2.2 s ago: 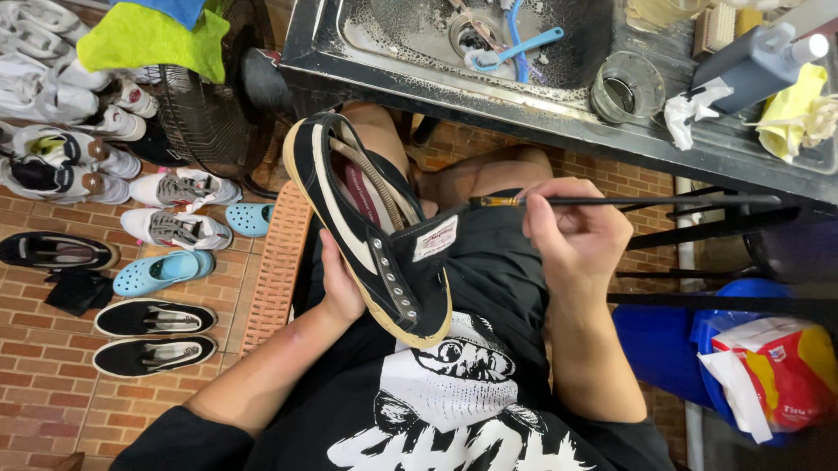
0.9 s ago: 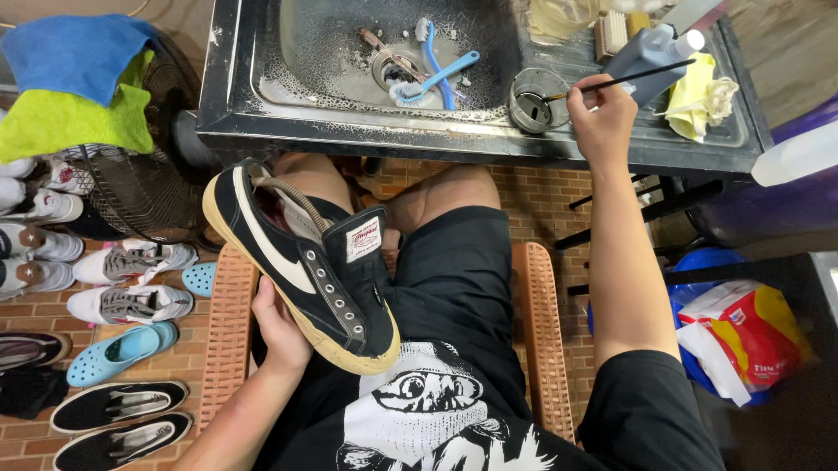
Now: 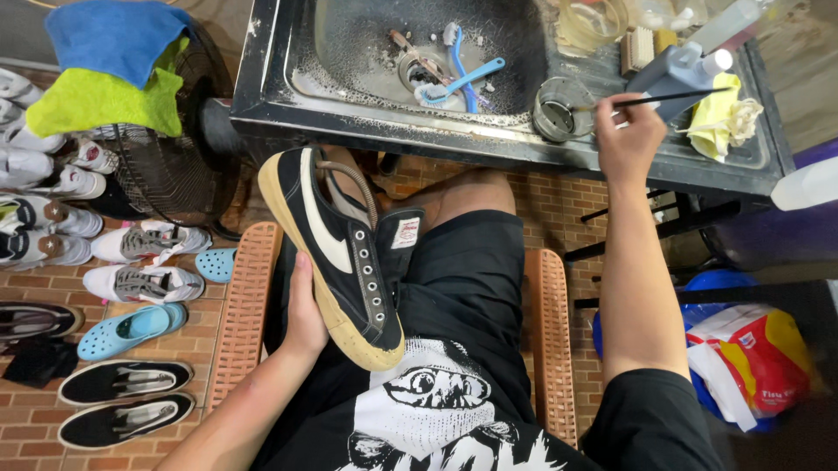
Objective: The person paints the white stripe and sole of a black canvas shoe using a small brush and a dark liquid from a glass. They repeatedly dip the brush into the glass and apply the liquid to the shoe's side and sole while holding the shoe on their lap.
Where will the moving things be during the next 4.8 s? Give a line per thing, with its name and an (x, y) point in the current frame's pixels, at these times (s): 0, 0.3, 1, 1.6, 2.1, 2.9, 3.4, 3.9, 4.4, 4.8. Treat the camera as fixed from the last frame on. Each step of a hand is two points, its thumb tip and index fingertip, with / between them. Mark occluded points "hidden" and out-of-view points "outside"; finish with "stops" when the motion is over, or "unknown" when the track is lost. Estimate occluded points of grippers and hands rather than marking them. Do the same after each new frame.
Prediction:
black canvas shoe with white stripe and tan sole: (334, 256) (341, 254) (360, 268) (355, 267) (354, 267) (353, 266) hidden hidden hidden (351, 267)
thin black paintbrush: (648, 99) (648, 97) (534, 332) (487, 328) (482, 350) (483, 365) (478, 365) (479, 366) (482, 363) (492, 360)
left hand: (300, 253)/(330, 231) (302, 256)/(322, 237) (330, 254)/(324, 229) stops
right hand: (598, 108)/(602, 108) (606, 105)/(608, 109) (455, 320)/(463, 317) (414, 317)/(421, 314) (408, 331)/(411, 331) (410, 339)/(413, 342) (407, 342)/(411, 343) (410, 340)/(414, 341) (415, 337)/(418, 341) (419, 333)/(421, 334)

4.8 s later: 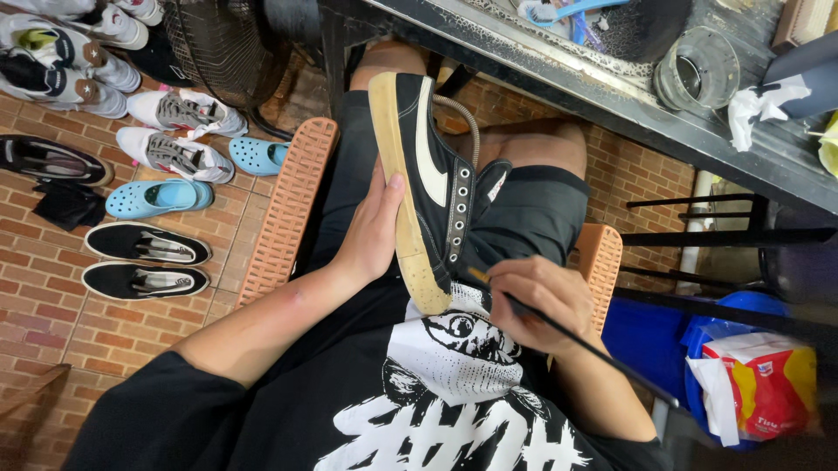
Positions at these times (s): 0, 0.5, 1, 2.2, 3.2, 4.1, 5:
black canvas shoe with white stripe and tan sole: (420, 190) (421, 190) (422, 191) (421, 189) (414, 183) (397, 264) (395, 256)
thin black paintbrush: (567, 334) (562, 340) (559, 340) (551, 335) (616, 330) (804, 74) (658, 266)
left hand: (399, 170)/(387, 138) (397, 168)/(385, 136) (400, 168)/(388, 136) (399, 170)/(388, 136) (390, 181)/(384, 146) (389, 301)/(390, 257) (333, 278)/(311, 200)
right hand: (487, 283)/(489, 284) (482, 291)/(485, 290) (485, 285)/(484, 295) (482, 290)/(479, 295) (520, 275)/(525, 272) (746, 74)/(743, 76) (645, 236)/(645, 239)

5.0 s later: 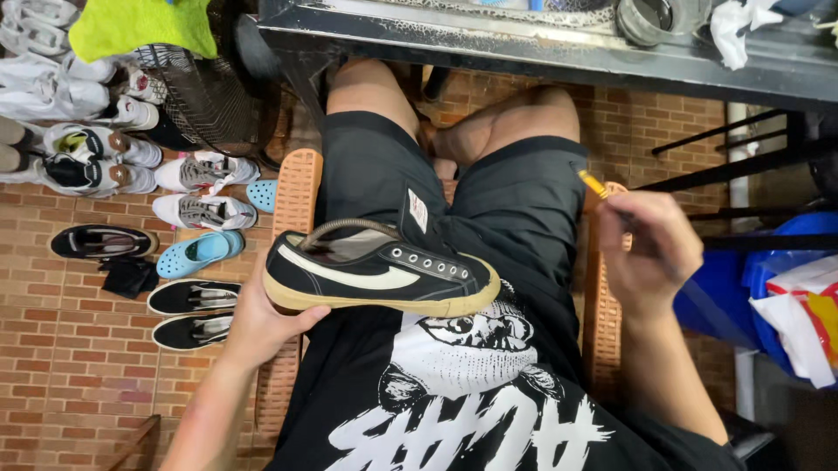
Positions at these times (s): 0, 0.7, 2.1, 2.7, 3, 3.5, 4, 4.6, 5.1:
black canvas shoe with white stripe and tan sole: (380, 271) (397, 251) (395, 251) (395, 251) (396, 251) (395, 250) (395, 250) (399, 249) (407, 260)
thin black paintbrush: (635, 225) (583, 287) (566, 287) (571, 285) (572, 280) (580, 275) (574, 286) (607, 285) (816, 131)
left hand: (323, 305)/(290, 237) (345, 281)/(315, 213) (346, 279)/(319, 210) (347, 279)/(318, 212) (347, 278)/(318, 211) (348, 279)/(319, 212) (347, 279)/(318, 212) (350, 281)/(320, 213) (352, 292)/(328, 230)
right hand: (615, 197)/(615, 200) (520, 260)/(519, 260) (498, 262)/(498, 264) (502, 258)/(502, 261) (503, 256)/(504, 259) (510, 252)/(512, 257) (502, 259)/(503, 264) (524, 257)/(524, 257) (754, 91)/(751, 80)

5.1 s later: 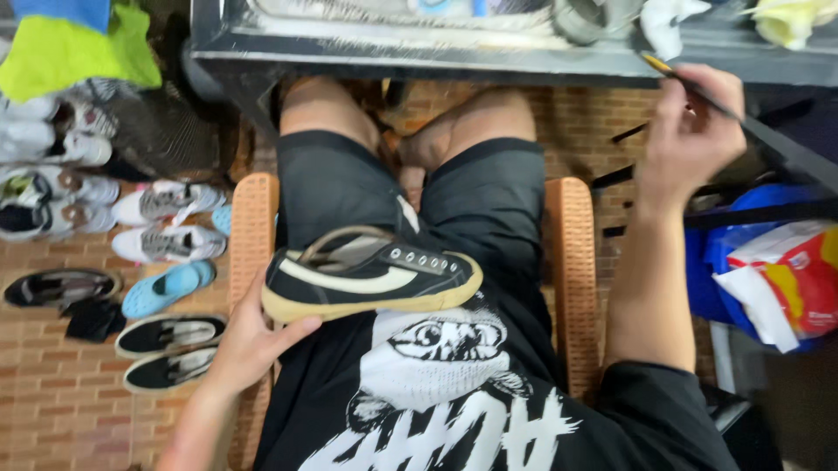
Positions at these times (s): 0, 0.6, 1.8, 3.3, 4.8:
black canvas shoe with white stripe and tan sole: (372, 277) (385, 284) (458, 251) (467, 243) (463, 244)
thin black paintbrush: (741, 119) outside (640, 285) (566, 299) (584, 274)
left hand: (316, 316)/(287, 255) (337, 332)/(328, 289) (425, 326)/(405, 267) (447, 318)/(409, 287) (442, 320)/(404, 286)
right hand: (682, 85)/(678, 75) outside (575, 249)/(575, 248) (512, 253)/(512, 256) (535, 232)/(534, 230)

